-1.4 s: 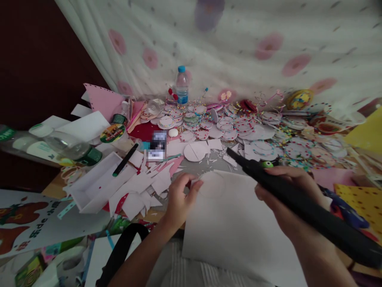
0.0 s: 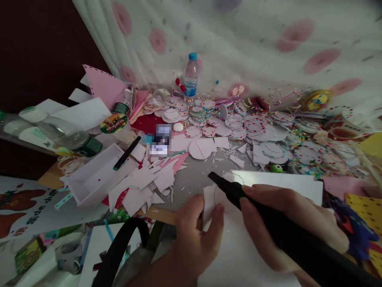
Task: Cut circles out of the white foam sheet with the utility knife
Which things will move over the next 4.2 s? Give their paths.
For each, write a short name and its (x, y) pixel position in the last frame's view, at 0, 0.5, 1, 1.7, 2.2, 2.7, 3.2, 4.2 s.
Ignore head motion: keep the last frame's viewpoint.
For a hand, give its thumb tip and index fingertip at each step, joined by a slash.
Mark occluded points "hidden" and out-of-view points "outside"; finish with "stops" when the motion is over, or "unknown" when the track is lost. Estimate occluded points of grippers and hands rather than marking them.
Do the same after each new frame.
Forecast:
black utility knife: (295, 238) (295, 241) (289, 238) (264, 221) (259, 237) (253, 236) (287, 240) (268, 199)
large white foam sheet with circle outline: (251, 243) (250, 243) (250, 241) (252, 228) (253, 229) (254, 226) (234, 221) (241, 237)
left hand: (220, 207)/(217, 217) (219, 207)/(216, 218) (219, 204)/(217, 214) (214, 201)/(212, 206) (215, 203)/(212, 212) (211, 196)/(209, 206) (197, 184)/(195, 190) (208, 189)/(205, 189)
right hand: (241, 199)/(241, 198) (239, 198)/(241, 197) (237, 199)/(239, 197) (220, 188)/(224, 191) (226, 202)/(227, 199) (230, 207)/(229, 204) (266, 219)/(270, 215) (244, 169)/(240, 158)

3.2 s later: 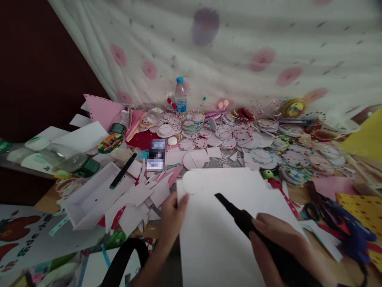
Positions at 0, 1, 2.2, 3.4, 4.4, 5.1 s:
black utility knife: (269, 246) (255, 207) (255, 209) (239, 202) (263, 191) (271, 198)
large white foam sheet with circle outline: (233, 233) (246, 249) (242, 246) (238, 246) (235, 241) (237, 239)
left hand: (191, 197)/(190, 203) (199, 201)/(199, 202) (206, 202)/(197, 195) (203, 209)/(198, 211) (203, 189)/(203, 197) (203, 192)/(201, 185)
right hand: (251, 227)/(251, 222) (231, 179)/(226, 169) (230, 181)/(225, 172) (225, 180)/(220, 171) (235, 170)/(238, 155) (235, 174)/(236, 161)

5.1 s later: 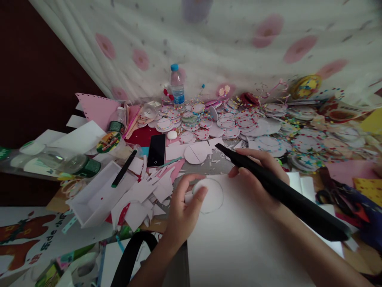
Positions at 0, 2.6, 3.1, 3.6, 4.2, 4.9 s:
black utility knife: (279, 191) hidden hidden (301, 230) (221, 150) (219, 157)
large white foam sheet with circle outline: (242, 235) hidden hidden hidden (222, 221) (221, 219)

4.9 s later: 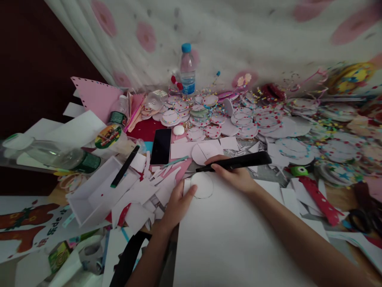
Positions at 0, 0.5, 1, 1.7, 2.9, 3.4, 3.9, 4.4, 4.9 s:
black utility knife: (235, 163) (236, 168) (240, 167) (246, 166) (255, 182) (260, 184) (263, 189) (268, 201) (356, 233)
large white foam sheet with circle outline: (233, 235) (235, 237) (237, 237) (237, 236) (247, 251) (246, 250) (246, 250) (247, 252) (244, 247)
left hand: (196, 184)/(198, 181) (196, 185)/(197, 180) (198, 184)/(198, 181) (198, 184)/(197, 179) (202, 192)/(201, 189) (201, 191)/(201, 193) (201, 191)/(201, 191) (200, 192)/(199, 193) (197, 190)/(196, 189)
right hand: (212, 165)/(206, 167) (210, 169)/(206, 168) (214, 168)/(211, 169) (218, 167)/(219, 171) (224, 175)/(222, 180) (227, 177)/(224, 183) (228, 178)/(226, 186) (231, 184)/(229, 193) (288, 189)/(275, 190)

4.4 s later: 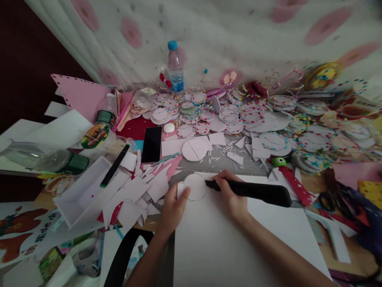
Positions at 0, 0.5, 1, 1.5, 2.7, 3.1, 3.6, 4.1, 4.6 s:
black utility knife: (249, 190) (314, 210) (260, 205) (293, 251) (230, 186) (227, 185) (255, 208) (264, 203) (260, 200)
large white foam sheet with circle outline: (232, 237) (229, 231) (233, 251) (239, 266) (233, 245) (232, 243) (237, 253) (239, 252) (237, 250)
left hand: (189, 186)/(189, 187) (186, 184)/(186, 184) (199, 197)/(201, 186) (207, 213)/(207, 208) (201, 212)/(198, 188) (200, 212)/(196, 188) (205, 220)/(208, 197) (202, 212)/(198, 196) (199, 203)/(194, 204)
right hand: (217, 177)/(215, 185) (264, 177)/(254, 180) (231, 169)/(228, 154) (247, 185)/(238, 165) (221, 169)/(219, 161) (219, 168)/(217, 160) (233, 173)/(230, 159) (239, 170)/(237, 157) (237, 171)/(235, 159)

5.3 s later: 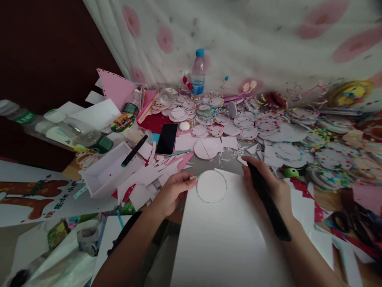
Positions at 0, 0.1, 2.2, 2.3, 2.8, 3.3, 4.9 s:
black utility knife: (267, 201) (266, 200) hidden (320, 261) (269, 246) (266, 244) (273, 247)
large white foam sheet with circle outline: (233, 234) (233, 234) (191, 173) (189, 173) (186, 172) stops
left hand: (201, 179)/(199, 183) (200, 179)/(198, 183) (221, 220)/(215, 182) (224, 220)/(215, 182) (225, 217)/(214, 180) (225, 216)/(213, 180) unknown

